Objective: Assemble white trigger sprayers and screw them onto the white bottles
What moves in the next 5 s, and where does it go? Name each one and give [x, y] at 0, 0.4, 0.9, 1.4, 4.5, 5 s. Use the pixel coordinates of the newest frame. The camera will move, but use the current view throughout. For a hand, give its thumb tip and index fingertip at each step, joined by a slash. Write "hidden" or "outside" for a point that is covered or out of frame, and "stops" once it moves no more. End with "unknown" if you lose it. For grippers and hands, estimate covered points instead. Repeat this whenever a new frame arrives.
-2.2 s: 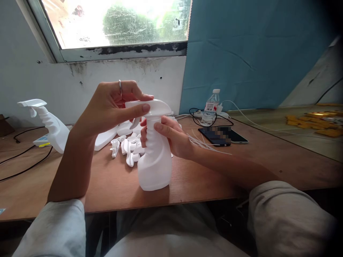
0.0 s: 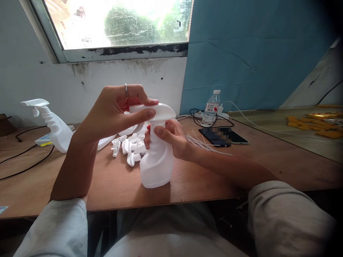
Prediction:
left hand: [155, 114]/[148, 111] [157, 113]/[149, 111] [122, 73]/[122, 83] [93, 92]/[81, 99] unknown
right hand: [155, 130]/[152, 135] [150, 129]/[149, 129] [155, 139]/[141, 128] [147, 135]/[158, 141] unknown

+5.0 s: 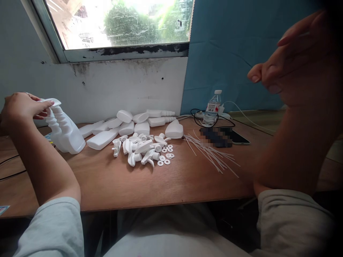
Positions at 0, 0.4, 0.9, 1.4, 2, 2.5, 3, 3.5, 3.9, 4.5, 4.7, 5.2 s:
white trigger sprayer: [144, 146] [144, 146] [143, 146] [148, 131] [170, 178] [166, 177] [165, 177] [164, 177] [164, 177] [162, 175] [162, 175] [166, 172]
small white ring gasket: hidden hidden hidden hidden [169, 143] [168, 169] [168, 172] hidden hidden hidden hidden hidden

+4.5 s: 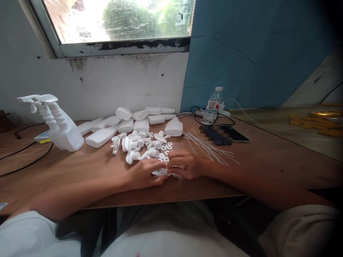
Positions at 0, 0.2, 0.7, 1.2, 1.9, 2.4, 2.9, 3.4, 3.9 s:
thin white dip tube: hidden hidden hidden [206, 143] [200, 120] [193, 117] [190, 125] [201, 128] [214, 134]
left hand: [165, 177]/[167, 170] [165, 177]/[167, 171] [164, 178]/[166, 163] [162, 179]/[167, 167] [164, 179]/[168, 167] [164, 180]/[167, 168] [164, 180]/[168, 165] stops
right hand: [169, 170]/[171, 172] [169, 170]/[172, 172] [182, 132]/[188, 138] [196, 142]/[199, 143] [197, 111]/[199, 115] [187, 124]/[190, 125] [181, 139]/[185, 142] [173, 152]/[171, 159] [175, 158]/[171, 165]

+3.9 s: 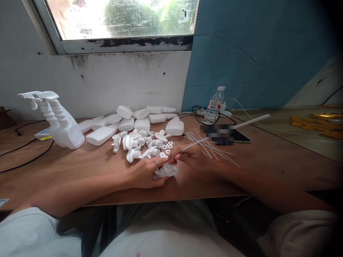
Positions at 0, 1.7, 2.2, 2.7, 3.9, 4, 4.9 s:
white trigger sprayer: [167, 171] [165, 144] [204, 115] [214, 108] [305, 77] [294, 79] [218, 94]
white plastic bottle: [175, 126] [175, 126] [175, 125] [175, 124] [152, 99] [150, 100] [195, 186]
thin white dip tube: [217, 133] [172, 109] [210, 91] hidden [218, 87] [214, 90] hidden
left hand: [165, 178]/[171, 163] [175, 156]/[175, 139] unknown
right hand: [177, 158]/[173, 164] [177, 147]/[167, 151] [207, 118]/[202, 110] [205, 113]/[209, 104] [275, 85]/[271, 80] [268, 87]/[265, 82] [214, 133]/[202, 132]

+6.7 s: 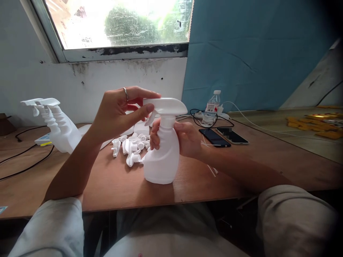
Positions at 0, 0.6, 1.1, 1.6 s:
left hand: [157, 110]/[160, 100] [154, 112]/[158, 102] [152, 115]/[156, 103] [153, 116]/[158, 104]
right hand: [176, 123]/[159, 130] [165, 124]/[156, 129] [166, 127]/[157, 130] [170, 122]/[159, 130]

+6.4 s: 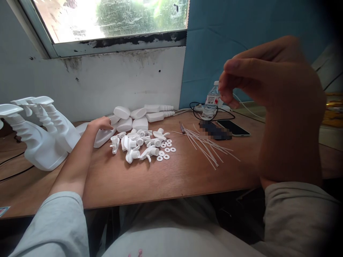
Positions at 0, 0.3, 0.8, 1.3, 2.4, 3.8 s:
white plastic bottle: [103, 136] [104, 136] [102, 136] [100, 129] [102, 122] [102, 122]
white trigger sprayer: [150, 152] [150, 152] [150, 152] [150, 152] [150, 152] [167, 172]
left hand: [112, 130]/[108, 130] [117, 129]/[109, 128] [114, 131]/[107, 130] [106, 121]/[103, 115] [98, 116]/[92, 110] [169, 181]/[173, 165]
right hand: [222, 68]/[227, 85] [221, 67]/[226, 83] [222, 68]/[227, 84] [220, 71]/[225, 86] [178, 112]/[189, 120] [172, 148]/[173, 151]

